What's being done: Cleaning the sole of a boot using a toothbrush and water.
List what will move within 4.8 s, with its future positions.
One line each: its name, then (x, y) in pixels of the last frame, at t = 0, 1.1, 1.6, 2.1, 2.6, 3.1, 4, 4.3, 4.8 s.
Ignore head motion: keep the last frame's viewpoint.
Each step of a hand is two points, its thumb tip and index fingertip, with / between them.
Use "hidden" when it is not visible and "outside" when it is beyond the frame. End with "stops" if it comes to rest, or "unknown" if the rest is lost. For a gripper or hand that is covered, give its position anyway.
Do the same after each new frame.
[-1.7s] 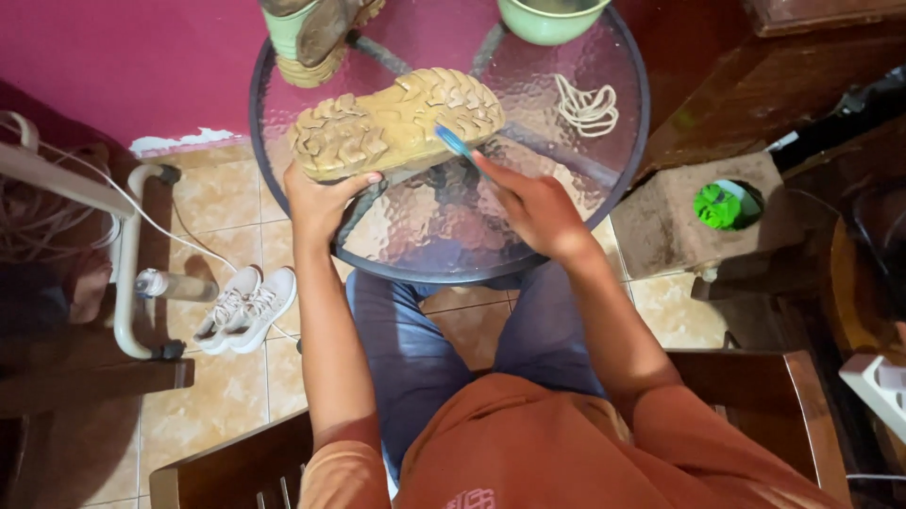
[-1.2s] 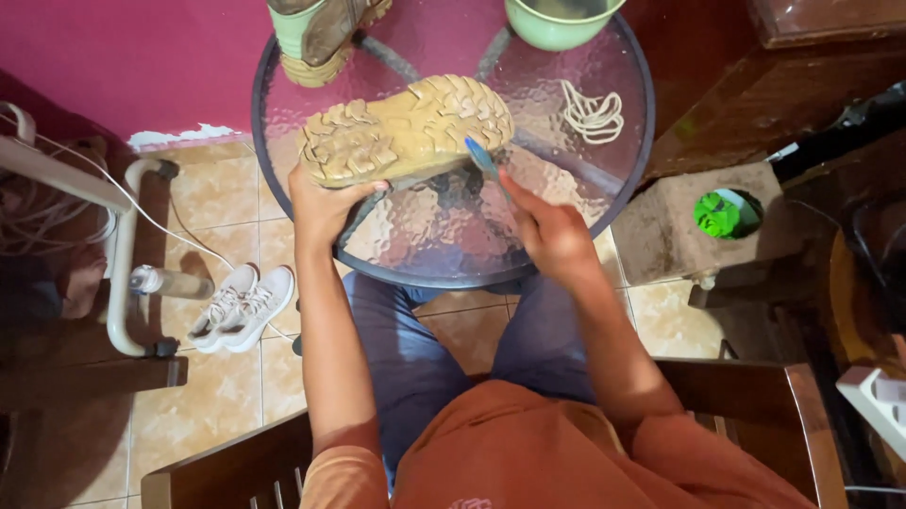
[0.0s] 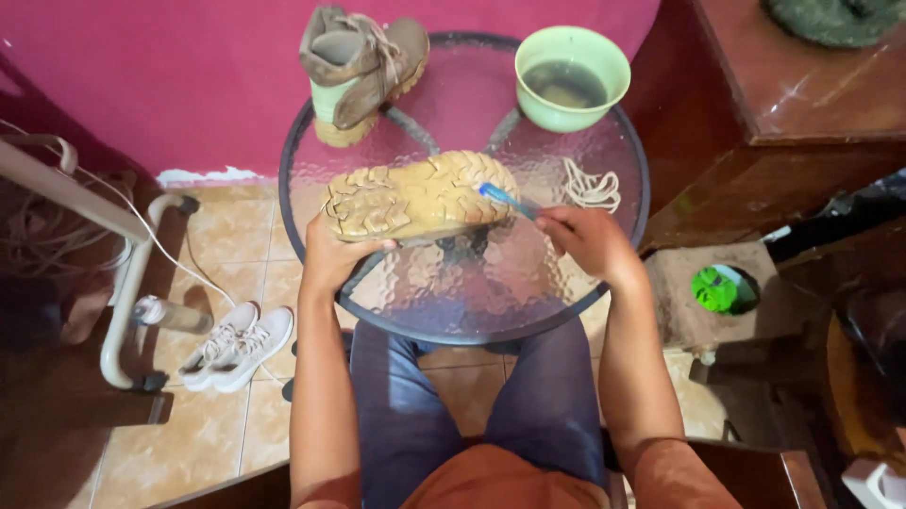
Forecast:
brown boot with tan sole, unlaced: (420, 197) (407, 198) (411, 197) (406, 198) (399, 194) stops
blue toothbrush: (524, 208) (505, 192) (507, 215) (489, 216) (505, 203) (492, 197) (491, 197) (495, 206) (510, 201)
left hand: (396, 247)/(362, 197) (412, 198)/(331, 191) (410, 193)/(334, 186) (408, 196)/(331, 189) (394, 200)/(307, 212) (395, 199)/(308, 212) (394, 202)/(308, 216) (395, 204)/(308, 215) (407, 211)/(308, 207)
right hand: (542, 222)/(532, 220) (529, 198)/(523, 199) (529, 220)/(544, 224) (501, 225)/(515, 231) (523, 204)/(545, 220) (500, 201)/(517, 220) (507, 199)/(551, 221) (511, 211)/(534, 231) (525, 216)/(534, 240)

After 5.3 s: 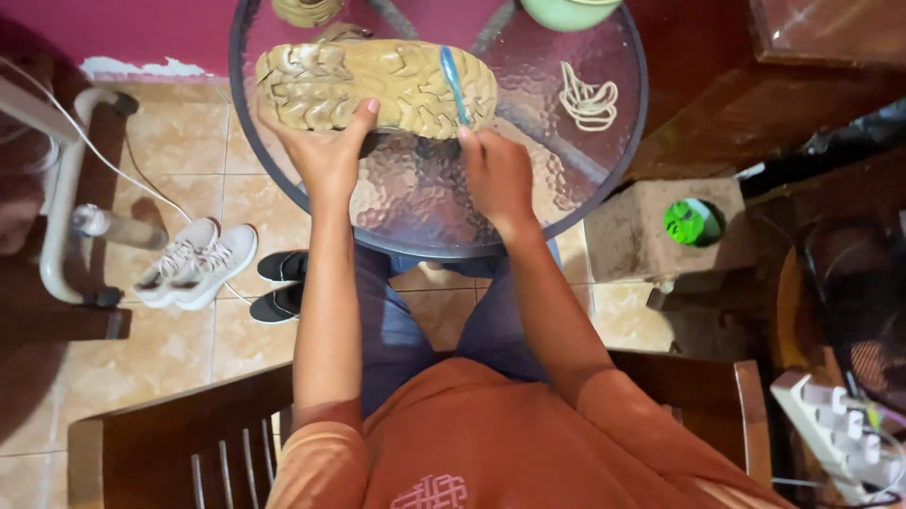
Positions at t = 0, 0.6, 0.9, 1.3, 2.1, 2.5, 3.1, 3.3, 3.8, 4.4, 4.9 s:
brown boot with tan sole, unlaced: (375, 88) (381, 90) (382, 93) (383, 93) (379, 98) (380, 101) (379, 101) (382, 104) (385, 105) (383, 102) (385, 93)
blue toothbrush: (460, 106) (456, 89) (459, 122) (460, 127) (429, 84) (443, 98) (467, 112) (472, 92) (479, 103) (461, 105) (460, 97)
left hand: (369, 100)/(265, 88) (382, 108)/(272, 92) (382, 115)/(279, 99) (379, 120)/(278, 101) (382, 121)/(276, 95) (383, 122)/(281, 91) (383, 124)/(282, 91) (382, 131)/(282, 92) (382, 134)/(301, 88) (382, 122)/(284, 93) (377, 123)/(280, 99)
right hand: (465, 131)/(476, 167) (455, 115)/(474, 144) (463, 145)/(475, 172) (465, 159)/(477, 186) (432, 109)/(455, 118) (456, 124)/(471, 150) (473, 139)/(489, 165) (482, 114)/(504, 135) (493, 126)/(513, 152) (468, 135)/(480, 162) (458, 126)/(474, 153)

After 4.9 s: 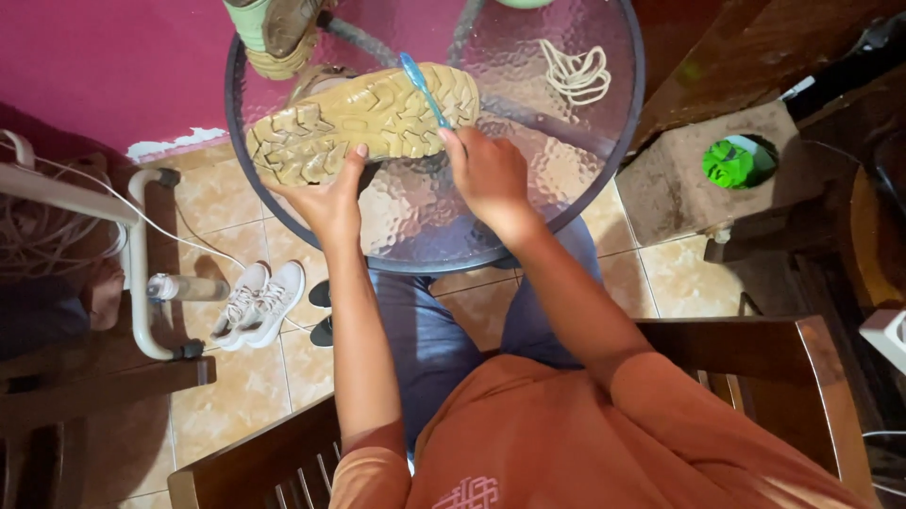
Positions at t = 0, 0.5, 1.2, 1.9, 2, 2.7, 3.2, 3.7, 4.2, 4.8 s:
blue toothbrush: (435, 107) (444, 133) (432, 142) (435, 169) (446, 170) (444, 149) (443, 134) (452, 136) (470, 134) (487, 123)
right hand: (439, 137)/(463, 157) (453, 161)/(474, 183) (443, 170)/(463, 190) (451, 187)/(468, 200) (465, 188)/(479, 200) (464, 159)/(477, 175) (454, 142)/(474, 157) (466, 144)/(474, 155) (483, 144)/(500, 159) (502, 136)/(515, 149)

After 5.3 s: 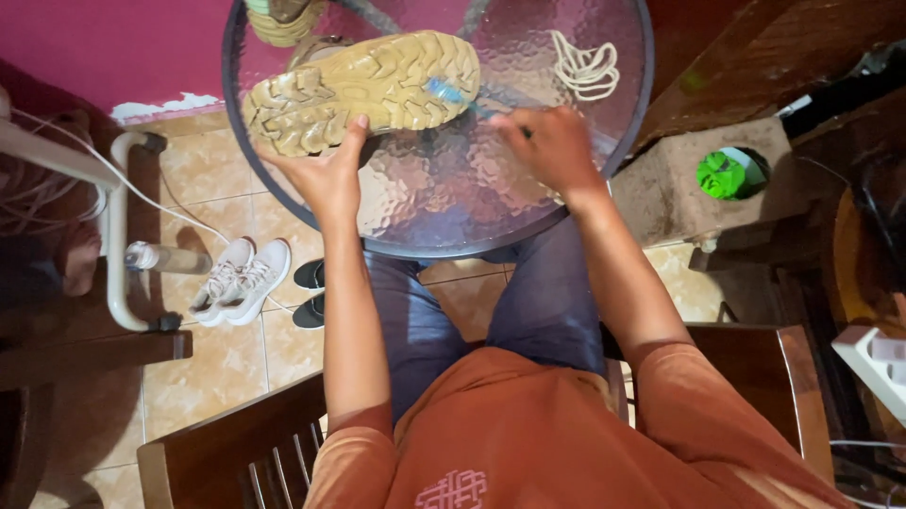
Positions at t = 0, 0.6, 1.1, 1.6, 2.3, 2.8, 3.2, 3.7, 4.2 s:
blue toothbrush: (480, 112) (487, 102) outside outside outside outside outside (473, 92) (464, 76)
left hand: (363, 134)/(263, 135) (362, 129)/(262, 132) (356, 113)/(259, 117) (357, 113)/(264, 120) (358, 112)/(265, 119) (357, 112)/(264, 118) (357, 115)/(262, 118) (368, 120)/(265, 118) (368, 118)/(267, 114)
right hand: (493, 122)/(512, 142) (501, 122)/(521, 144) outside outside outside outside outside (497, 130)/(480, 95) (478, 126)/(468, 90)

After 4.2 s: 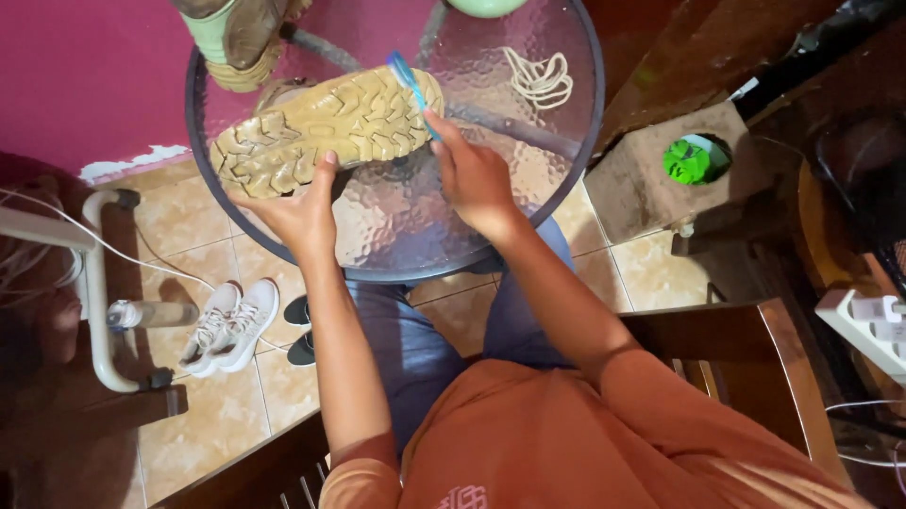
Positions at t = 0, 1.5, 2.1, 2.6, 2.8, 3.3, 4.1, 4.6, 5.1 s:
blue toothbrush: (423, 109) (416, 114) (420, 123) (424, 141) (432, 131) (441, 140) (444, 129) (445, 127) (439, 143)
right hand: (443, 154)/(428, 122) (429, 166)/(420, 138) (433, 175)/(422, 147) (441, 186)/(429, 163) (445, 174)/(435, 148) (451, 186)/(442, 159) (452, 175)/(445, 148) (447, 170)/(448, 137) (439, 180)/(441, 150)

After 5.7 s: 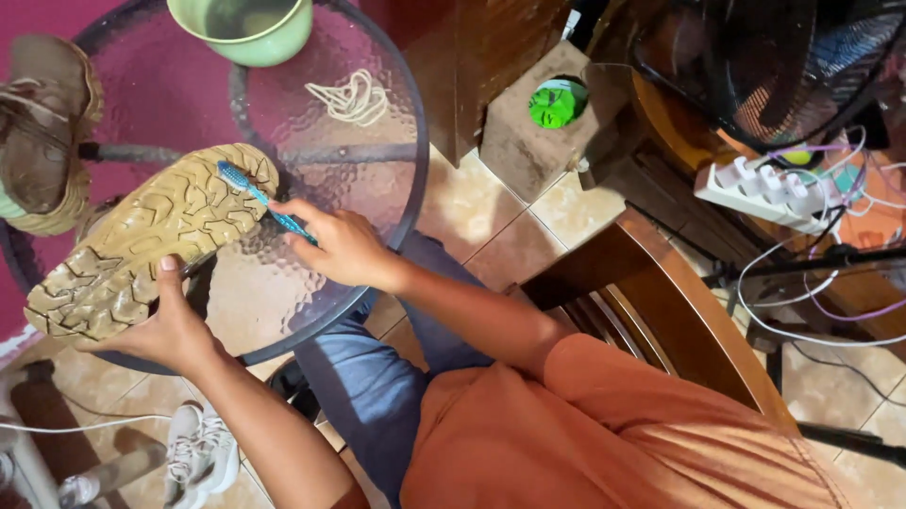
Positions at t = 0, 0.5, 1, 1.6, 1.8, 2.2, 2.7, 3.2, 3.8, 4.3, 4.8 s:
blue toothbrush: (269, 204) (260, 196) (263, 193) (260, 174) (267, 194) (269, 200) (287, 190) (289, 199) (266, 167) (285, 174) (275, 183)
left hand: (158, 261)/(65, 325) (163, 255)/(73, 326) (161, 257)/(66, 317) (177, 261)/(75, 317) (172, 257)/(69, 313) (169, 256)/(65, 312) (166, 254)/(58, 312) (171, 257)/(66, 315) (177, 259)/(75, 311) (178, 260)/(77, 312) (184, 259)/(83, 315)
right hand: (292, 236)/(271, 205) (281, 225)/(264, 199) (284, 222)/(267, 194) (280, 207)/(265, 181) (287, 229)/(273, 205) (294, 234)/(276, 205) (303, 223)/(289, 196) (308, 230)/(294, 205) (286, 204)/(276, 179) (306, 211)/(293, 184) (295, 219)/(283, 191)

